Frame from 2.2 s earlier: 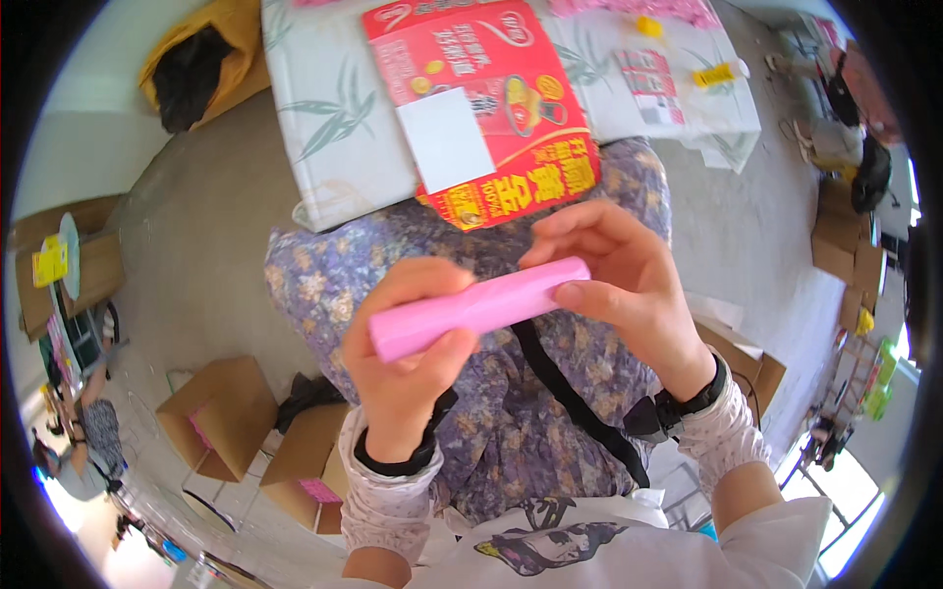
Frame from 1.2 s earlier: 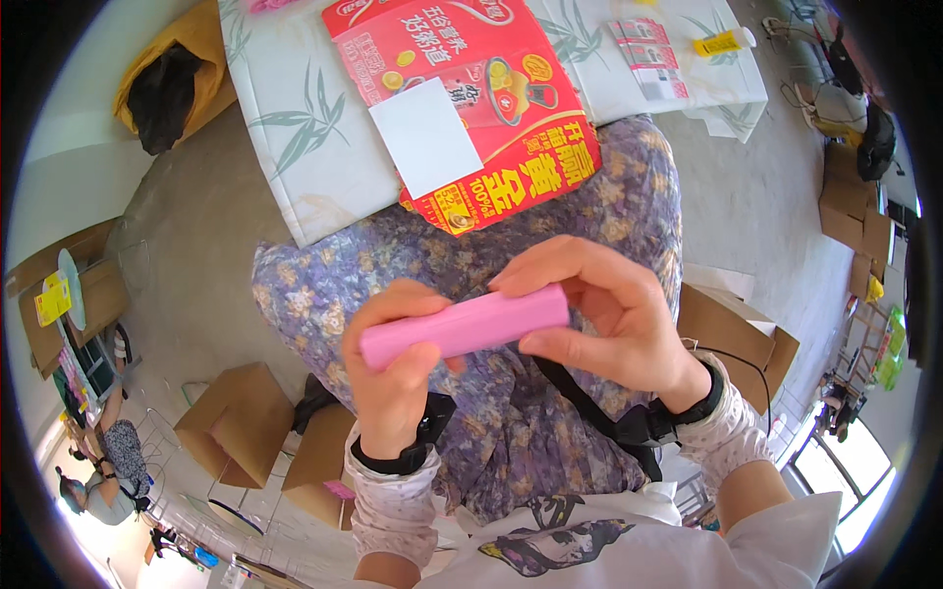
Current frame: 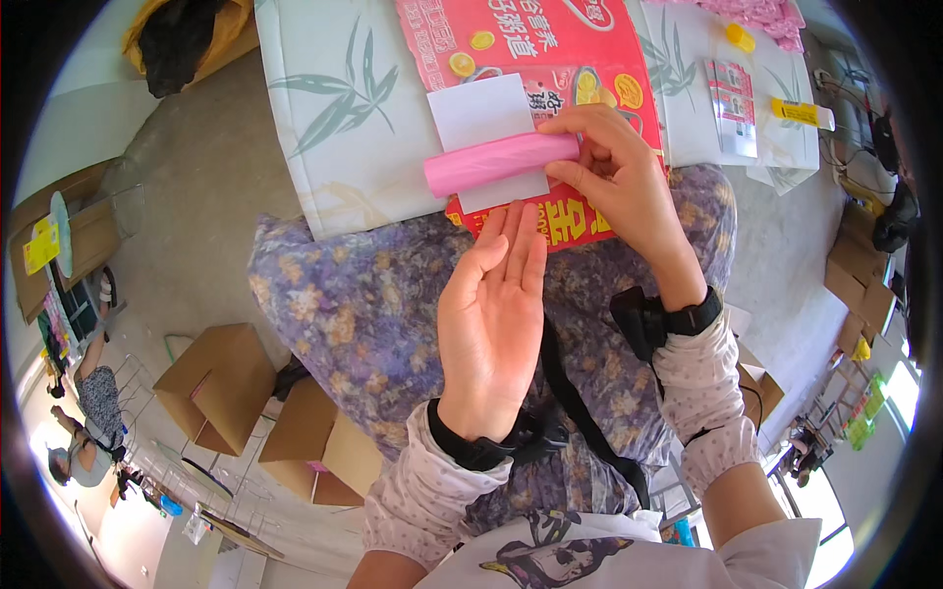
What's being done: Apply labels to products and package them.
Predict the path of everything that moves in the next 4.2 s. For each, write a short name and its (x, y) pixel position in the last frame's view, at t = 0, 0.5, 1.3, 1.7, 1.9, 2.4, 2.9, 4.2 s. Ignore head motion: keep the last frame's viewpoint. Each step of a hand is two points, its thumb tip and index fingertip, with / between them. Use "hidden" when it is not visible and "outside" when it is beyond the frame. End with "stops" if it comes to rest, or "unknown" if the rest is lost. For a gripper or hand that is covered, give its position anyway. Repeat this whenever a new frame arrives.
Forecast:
pink roll of plastic bags: (501, 162) (505, 159) (514, 139) (508, 143) (499, 141) (491, 114) outside (559, 516)
printed paper label with white back: (486, 135) (488, 126) (485, 114) (493, 120) (491, 122) (482, 116) outside (546, 504)
left hand: (496, 239)/(505, 204) (526, 215)/(507, 186) (491, 155)/(491, 149) (484, 135)/(473, 124) (474, 129)/(461, 109) (504, 210)/(514, 161) (529, 213)/(532, 162) (548, 525)/(544, 495)
right hand: (555, 167)/(554, 128) (562, 164)/(555, 131) (569, 145)/(552, 117) (557, 144)/(550, 125) (537, 152)/(529, 135) (522, 115)/(502, 92) outside (585, 536)/(592, 458)

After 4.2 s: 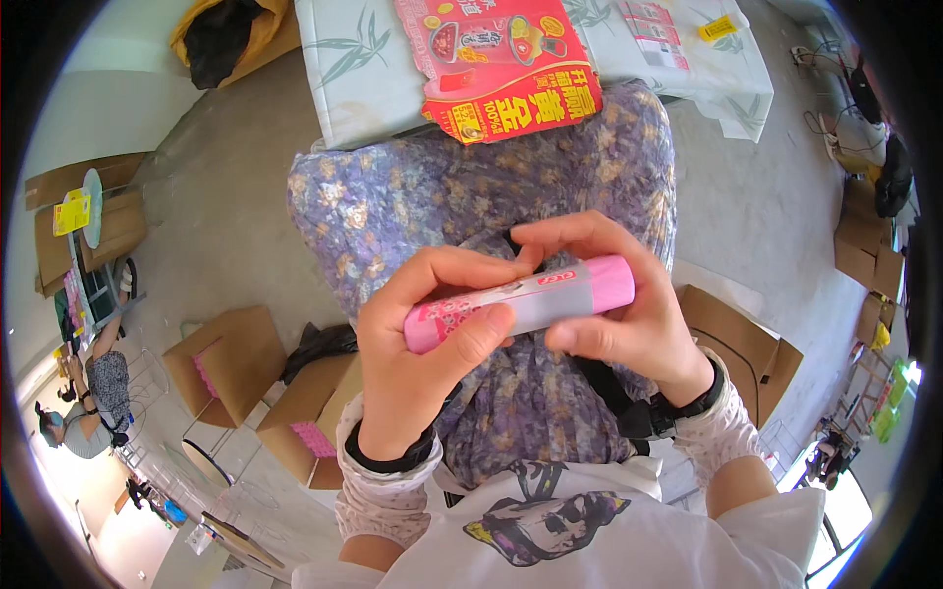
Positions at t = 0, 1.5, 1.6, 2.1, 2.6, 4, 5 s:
pink roll of plastic bags: (519, 303) (521, 278) (517, 288) (499, 307) (514, 329) (513, 345) (502, 345)
printed paper label with white back: (508, 306) (517, 279) (510, 289) (492, 308) (502, 333) (502, 353) (499, 350)
left hand: (505, 307)/(499, 276) (439, 308)/(433, 246) (460, 306)/(453, 238) (472, 316)/(490, 283) (478, 342)/(482, 305) (486, 376)/(486, 335) (491, 380)/(500, 345)
right hand: (553, 330)/(542, 232) (564, 266)/(564, 239) (562, 279)/(560, 249) (526, 324)/(519, 279) (528, 338)/(533, 308) (532, 371)/(534, 336) (538, 378)/(532, 344)

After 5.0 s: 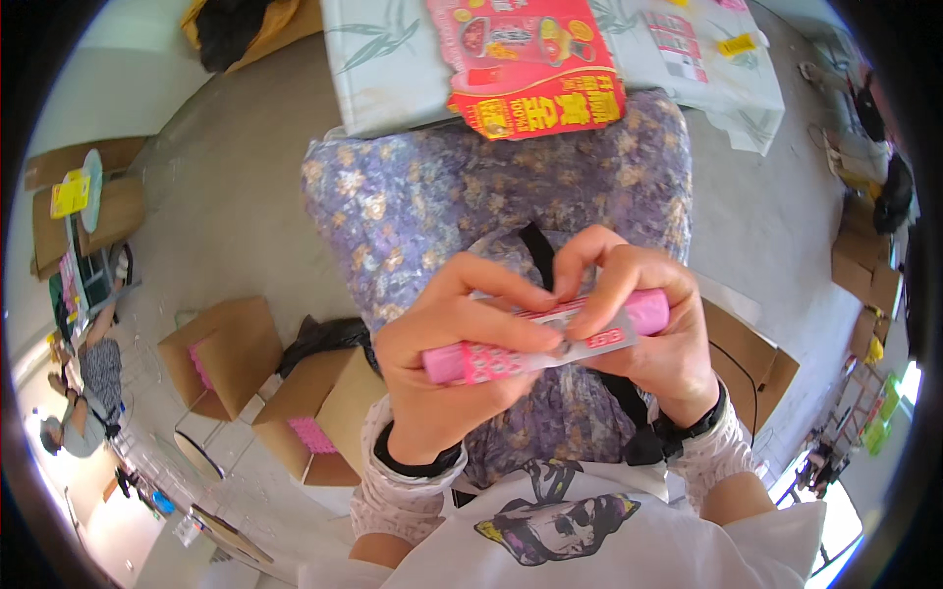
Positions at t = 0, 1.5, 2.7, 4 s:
left hand: (528, 373)/(545, 337) (521, 394)/(526, 352) (533, 388)/(512, 325) (532, 374)/(512, 337)
right hand: (580, 370)/(581, 335) (573, 403)/(574, 363) (560, 377)/(562, 332) (589, 376)/(606, 321)

